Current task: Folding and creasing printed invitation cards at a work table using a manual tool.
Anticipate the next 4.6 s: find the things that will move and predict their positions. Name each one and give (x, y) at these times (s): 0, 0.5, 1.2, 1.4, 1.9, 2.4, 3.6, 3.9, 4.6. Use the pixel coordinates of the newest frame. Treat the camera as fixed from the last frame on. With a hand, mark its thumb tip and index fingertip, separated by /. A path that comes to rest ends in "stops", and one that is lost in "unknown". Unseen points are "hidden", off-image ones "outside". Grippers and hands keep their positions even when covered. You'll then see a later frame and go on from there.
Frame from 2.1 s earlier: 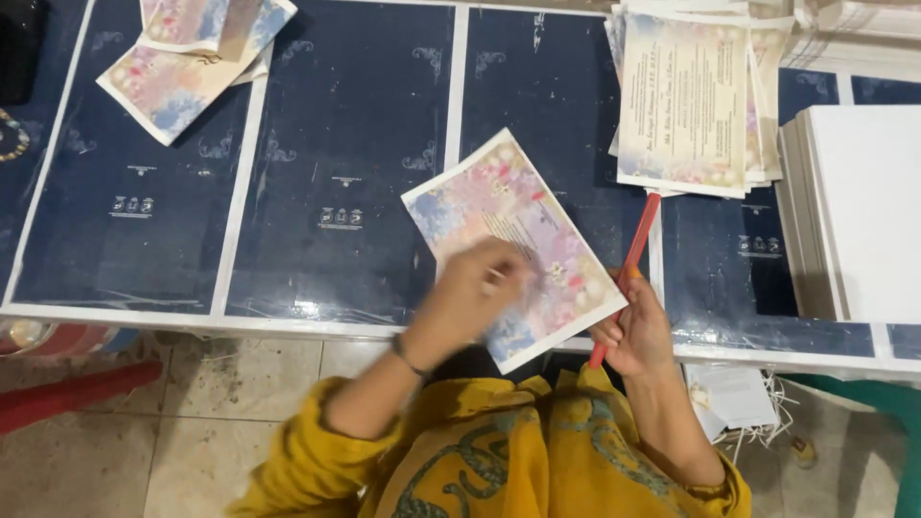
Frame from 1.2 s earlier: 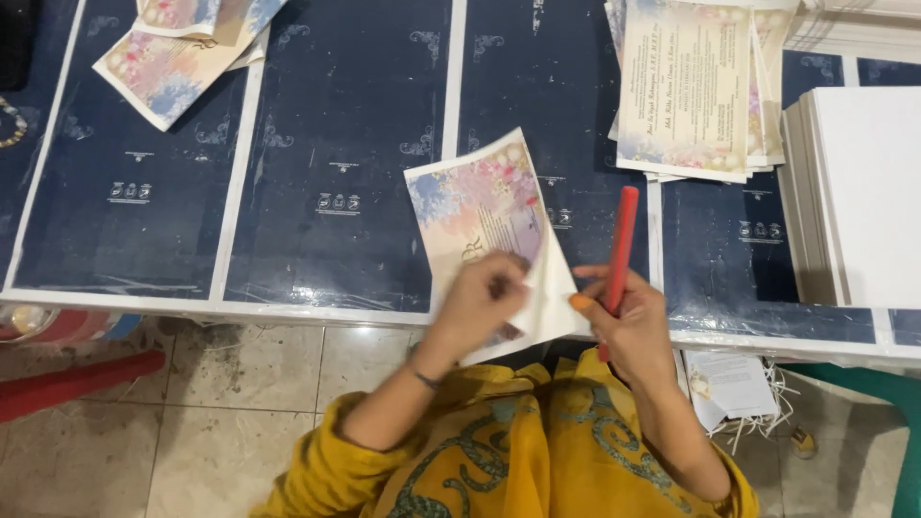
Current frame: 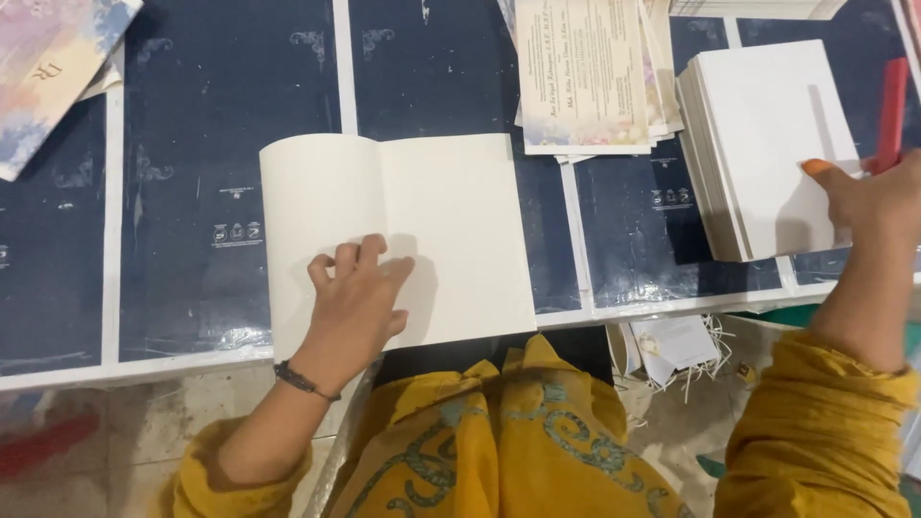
red creasing stick: (889, 137) (769, 170) (571, 225) (566, 226) (547, 211) (537, 215) (515, 219) (546, 209) (496, 270)
floral invitation card: (394, 242) (383, 245) (379, 235) (377, 236) (384, 226) (388, 228) (378, 238) (431, 223) (433, 223)
white cardboard insert: (780, 147) (665, 208) (414, 228) (413, 228) (434, 215) (440, 213) (429, 229) hidden hidden
left hand: (396, 320)/(404, 277) (398, 298)/(401, 275) (393, 311)/(395, 292) (393, 310)/(397, 279) (396, 313)/(393, 277) (397, 314)/(393, 276) (336, 331)/(335, 296) (456, 279)/(449, 240) (478, 296)/(458, 236)
right hand: (806, 155)/(878, 171) (695, 216)/(700, 220) (520, 252)/(537, 237) (519, 253)/(534, 238) (519, 255)/(546, 243) (517, 261)/(544, 254) (501, 263)/(528, 247) (514, 252)/(523, 233) (498, 310)/(494, 259)

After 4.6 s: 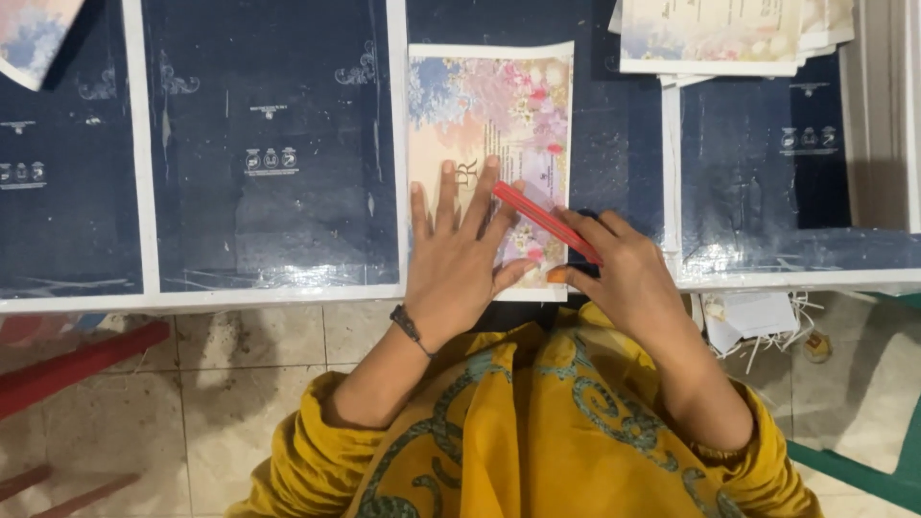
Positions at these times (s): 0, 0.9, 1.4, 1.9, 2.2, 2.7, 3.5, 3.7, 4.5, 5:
red creasing stick: (558, 230) (445, 62) (568, 91) outside (786, 79) (711, 184) (695, 177) (694, 187) (629, 206) (602, 230)
floral invitation card: (489, 173) (467, 182) (468, 186) (674, 26) outside stops
floral invitation card: hidden outside outside outside outside outside outside outside outside (508, 156)
left hand: (535, 261)/(518, 188) (534, 327)/(562, 297) (466, 303)/(444, 249) (296, 108)/(274, 85) outside outside outside outside outside (433, 218)/(420, 179)
right hand: (556, 277)/(558, 217) (458, 79)/(425, 68) (590, 129)/(575, 110) (748, 109)/(764, 103) (773, 100)/(785, 76) (682, 215)/(708, 223) (672, 204)/(695, 224) (673, 215)/(697, 221) (590, 232)/(575, 209) (564, 234)/(562, 230)

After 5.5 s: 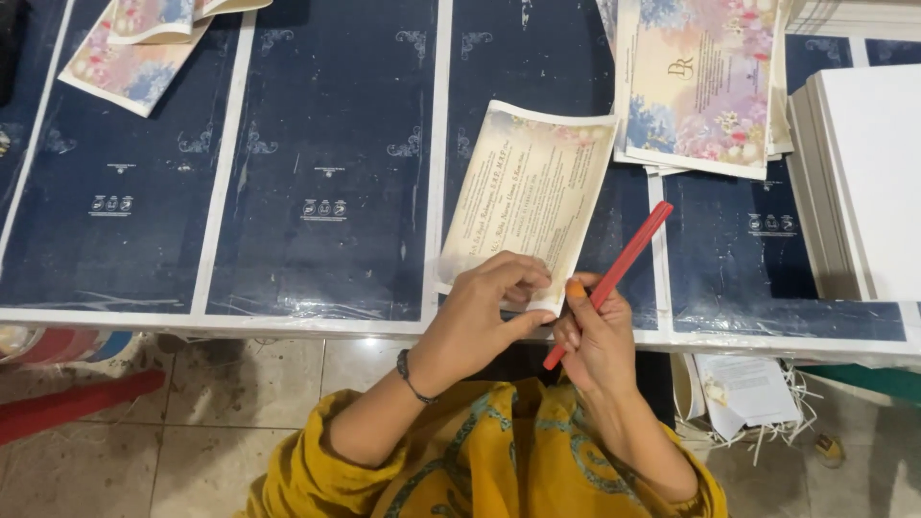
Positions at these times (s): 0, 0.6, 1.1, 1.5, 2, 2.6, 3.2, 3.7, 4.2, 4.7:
red creasing stick: (609, 283) (600, 286) (600, 283) (600, 282) (652, 268) (728, 234) outside outside (855, 212) (651, 237)
floral invitation card: (527, 206) (521, 208) (518, 205) (519, 210) (512, 225) (458, 241) (462, 245) (462, 233) (439, 227) (444, 226)
white cardboard insert: (878, 180) (878, 180) (878, 180) (878, 180) (878, 180) (878, 180) (878, 180) (914, 172) (715, 187) (483, 204)
left hand: (554, 319)/(548, 285) (573, 309)/(542, 290) (564, 302)/(539, 289) (565, 306)/(544, 295) (426, 259)/(425, 251) (319, 328)/(308, 331) (333, 286)/(319, 288) (367, 274)/(357, 278) (481, 296)/(480, 264) (472, 314)/(466, 286)
right hand: (574, 283)/(572, 281) (572, 283)/(570, 281) (565, 293)/(563, 285) (561, 314)/(564, 292) (612, 300)/(619, 282) (705, 267)/(737, 274) outside outside unknown

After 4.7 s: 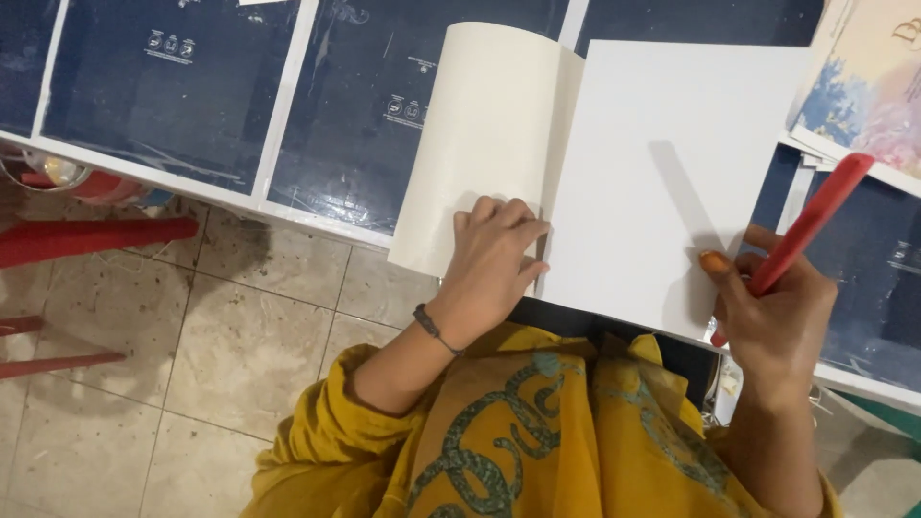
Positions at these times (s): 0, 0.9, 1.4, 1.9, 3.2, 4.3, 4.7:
red creasing stick: (793, 245) (718, 217) (704, 214) (672, 256) (551, 109) (787, 205) (849, 231)
floral invitation card: (554, 170) (551, 171) (538, 171) (604, 181) (602, 198) outside outside
left hand: (544, 270)/(547, 237) (541, 270)/(556, 242) (457, 283)/(452, 217) (634, 279)/(639, 208) (592, 338)/(619, 319) (474, 81)/(462, 43) outside
right hand: (707, 253)/(736, 242) (676, 255)/(711, 262) (664, 256)/(702, 258) (636, 281)/(680, 221) (613, 119)/(540, 124) outside (814, 264)/(824, 243)

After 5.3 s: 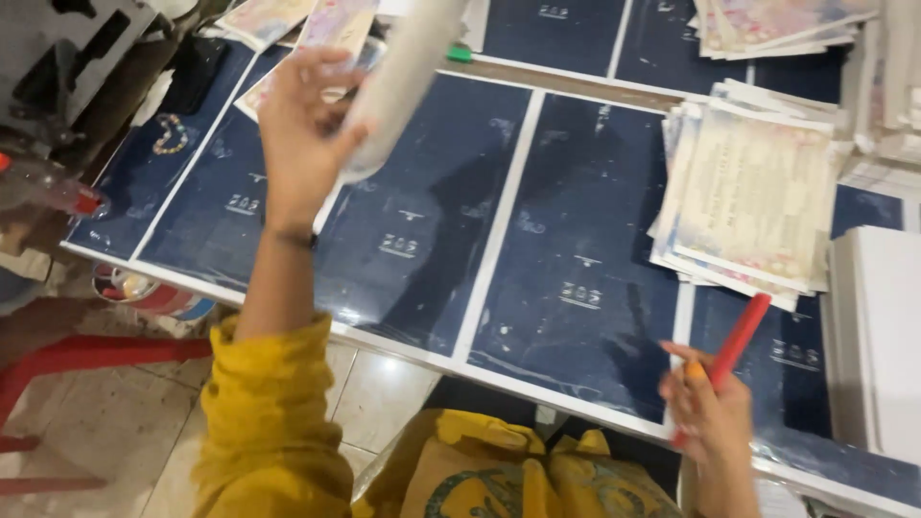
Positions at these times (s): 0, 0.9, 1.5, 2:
red creasing stick: (724, 363) (638, 336) (623, 350) (615, 366)
floral invitation card: (400, 79) (525, 286) (534, 302) (491, 307)
left hand: (384, 123)/(348, 84) (591, 350)/(572, 348) (572, 370)/(571, 363) (370, 338)/(366, 334)
right hand: (690, 360)/(666, 345) (599, 361)/(587, 340) (583, 362)/(595, 345) (603, 396)/(622, 379)

